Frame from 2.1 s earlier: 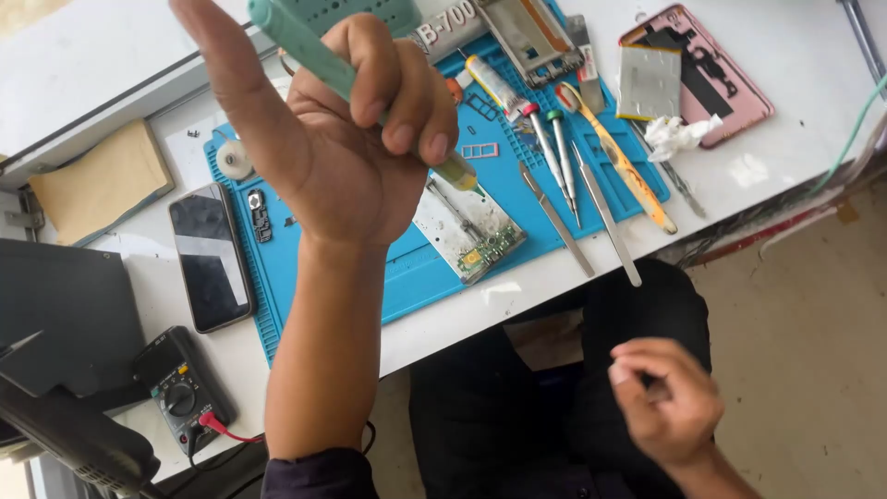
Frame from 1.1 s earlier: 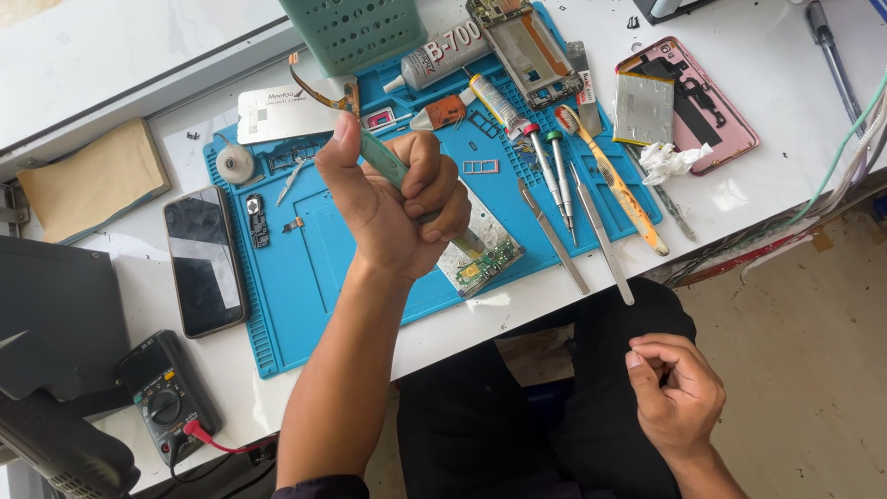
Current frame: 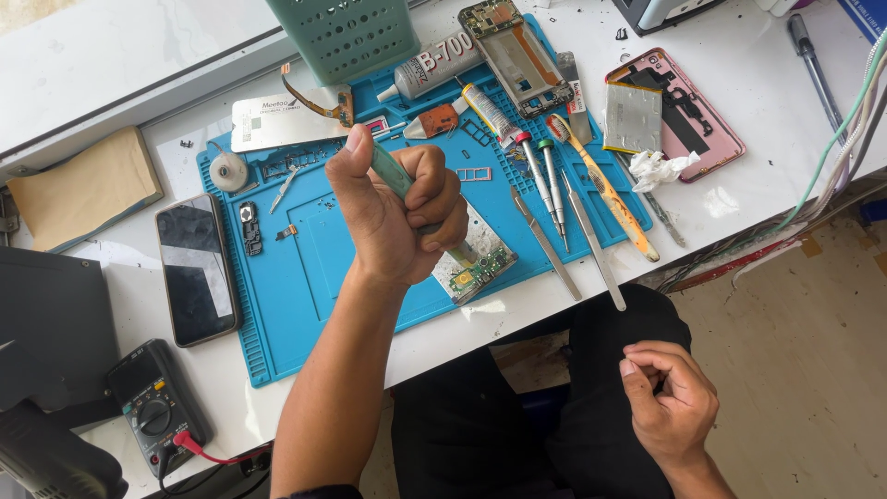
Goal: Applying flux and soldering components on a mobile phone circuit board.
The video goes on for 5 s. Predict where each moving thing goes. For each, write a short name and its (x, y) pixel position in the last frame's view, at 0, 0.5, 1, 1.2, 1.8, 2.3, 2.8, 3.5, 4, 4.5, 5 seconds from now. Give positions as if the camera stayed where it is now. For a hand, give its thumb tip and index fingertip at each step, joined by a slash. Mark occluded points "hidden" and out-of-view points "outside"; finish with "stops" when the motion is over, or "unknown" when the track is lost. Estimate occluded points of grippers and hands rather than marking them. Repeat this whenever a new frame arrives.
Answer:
left hand: (357, 135)/(412, 210) (359, 135)/(414, 210) (362, 134)/(416, 213) (363, 134)/(414, 213) (359, 136)/(416, 214) (359, 136)/(416, 213) (360, 138)/(415, 213) (362, 137)/(418, 214) (371, 137)/(421, 216) (378, 142)/(426, 220) (367, 139)/(419, 216)

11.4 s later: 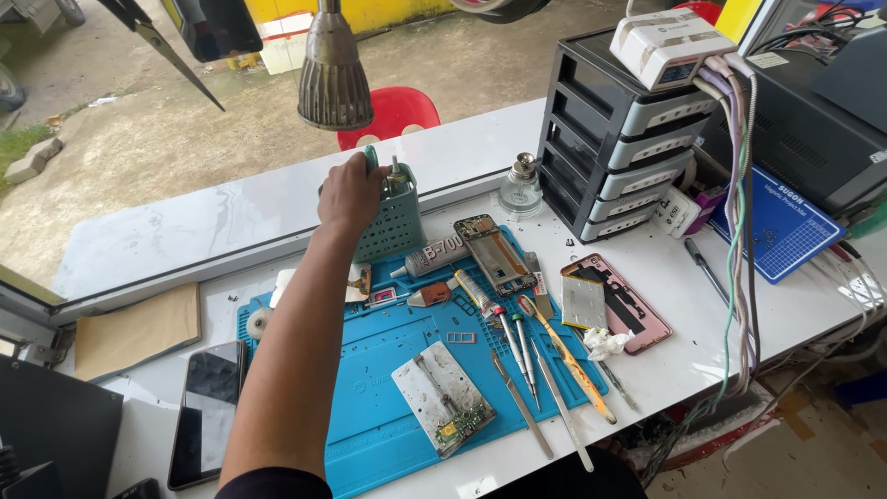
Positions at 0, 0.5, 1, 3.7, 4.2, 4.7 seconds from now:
left hand: (383, 168)/(372, 177) (384, 166)/(367, 171) (371, 156)/(356, 141) (330, 385)/(307, 384) (327, 386)/(303, 387) unknown

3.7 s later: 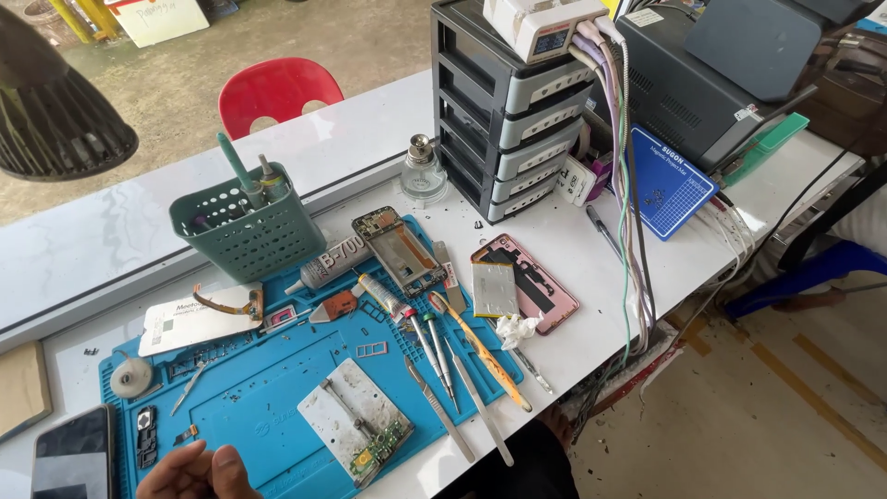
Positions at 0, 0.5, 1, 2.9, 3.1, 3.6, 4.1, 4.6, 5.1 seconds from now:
green and black soldering iron: hidden hidden hidden (819, 251) (785, 276) (753, 296) (713, 314) (543, 410) (462, 490)

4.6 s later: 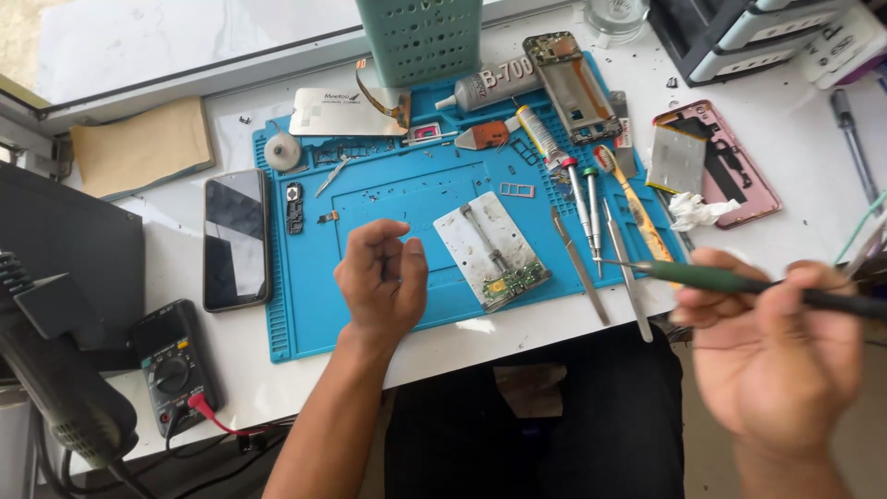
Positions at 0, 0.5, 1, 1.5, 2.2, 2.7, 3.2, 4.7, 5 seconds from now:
green and black soldering iron: (748, 284) (612, 336) (600, 335) stops
left hand: (413, 241)/(404, 231) (444, 248)/(440, 243) stops
right hand: (780, 294)/(790, 279) (597, 340)/(622, 341) (576, 330)/(606, 335) (572, 330)/(605, 336) (568, 334)/(600, 339) stops

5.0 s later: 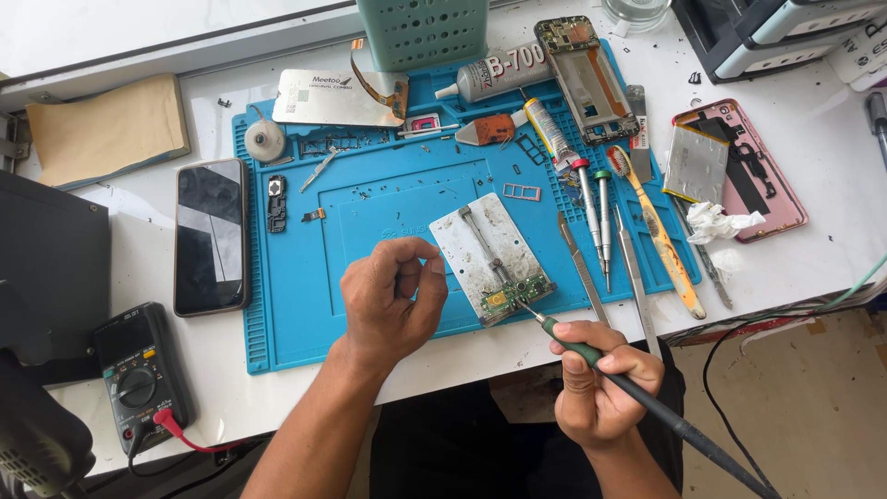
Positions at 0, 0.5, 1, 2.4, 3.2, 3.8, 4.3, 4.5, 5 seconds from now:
green and black soldering iron: (604, 363) (600, 363) (599, 362) (601, 362) (616, 365) (603, 364) (608, 365) (608, 364) (633, 362)
small white spool of solder wire: (265, 140) (265, 140) (265, 140) (265, 140) (265, 140) (265, 140) (265, 140) (266, 139) (371, 254)
left hand: (435, 259)/(434, 258) (434, 259)/(433, 258) (433, 258)/(433, 257) (429, 257)/(429, 256) (430, 246)/(433, 241) (412, 220)/(413, 212) (280, 139)/(231, 141) (283, 140)/(250, 145) (394, 267)/(368, 211)
right hand: (573, 357)/(610, 363) (570, 356)/(605, 363) (569, 357)/(605, 363) (572, 356)/(607, 362) (611, 376)/(620, 368) (608, 379)/(604, 356) (610, 379)/(604, 356) (611, 378)/(603, 357) (622, 379)/(625, 363)

